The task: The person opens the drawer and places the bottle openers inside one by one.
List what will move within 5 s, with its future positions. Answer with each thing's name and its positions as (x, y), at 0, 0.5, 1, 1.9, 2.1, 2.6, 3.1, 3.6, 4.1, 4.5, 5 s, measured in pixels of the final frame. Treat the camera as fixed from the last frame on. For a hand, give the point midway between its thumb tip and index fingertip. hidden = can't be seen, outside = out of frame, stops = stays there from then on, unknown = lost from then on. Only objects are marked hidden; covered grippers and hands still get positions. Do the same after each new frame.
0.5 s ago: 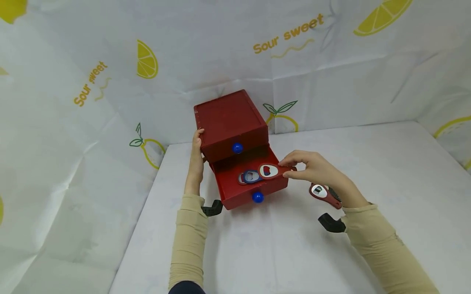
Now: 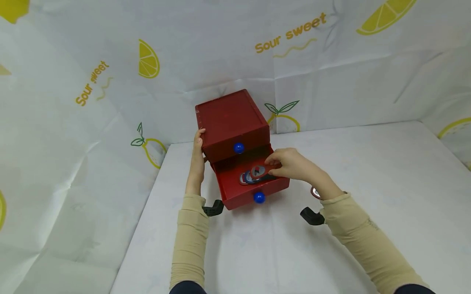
red middle drawer with blue knob: (252, 184) (252, 184) (252, 184) (252, 184) (252, 184) (251, 179) (244, 168) (242, 162) stops
right hand: (274, 170) (269, 175) (267, 171) (272, 199) (269, 202) (263, 196) (252, 175) (249, 164) (251, 168) (253, 175) (250, 177)

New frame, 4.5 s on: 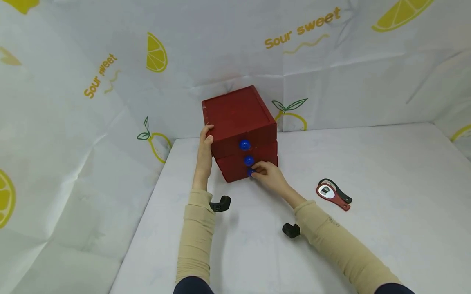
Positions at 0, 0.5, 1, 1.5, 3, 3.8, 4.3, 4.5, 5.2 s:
red bottom drawer with blue knob: (249, 171) (249, 171) (252, 178) (255, 183) (261, 191) stops
red bottle opener: (333, 196) (333, 196) (333, 196) (333, 196) hidden (331, 195) (331, 193) (330, 189) (288, 173)
right hand: (258, 172) (256, 175) (260, 187) (264, 197) (314, 196) (339, 197) (342, 196) (340, 192) (297, 177)

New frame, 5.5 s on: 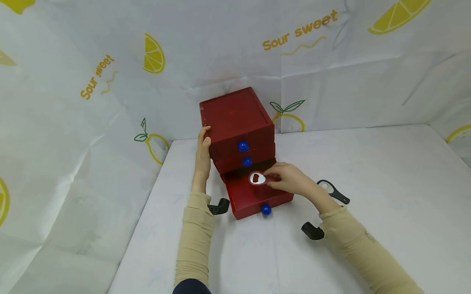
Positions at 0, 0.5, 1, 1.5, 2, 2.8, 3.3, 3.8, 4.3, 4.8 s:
red bottle opener: (264, 178) (259, 189) (259, 191) stops
black bottle opener: (333, 191) (333, 191) (333, 191) (333, 191) (334, 191) (334, 191) (333, 190) (328, 180) (293, 173) (263, 182)
right hand: (272, 181) (265, 190) (265, 189) (268, 177) (302, 172) (340, 193) (341, 193) (335, 183) (300, 175) (269, 183)

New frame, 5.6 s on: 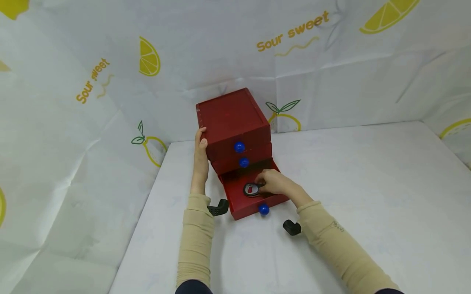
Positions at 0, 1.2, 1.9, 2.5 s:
red bottom drawer with blue knob: (257, 193) (257, 193) (252, 187) (245, 173)
right hand: (263, 188) (269, 215) (262, 202) (251, 180)

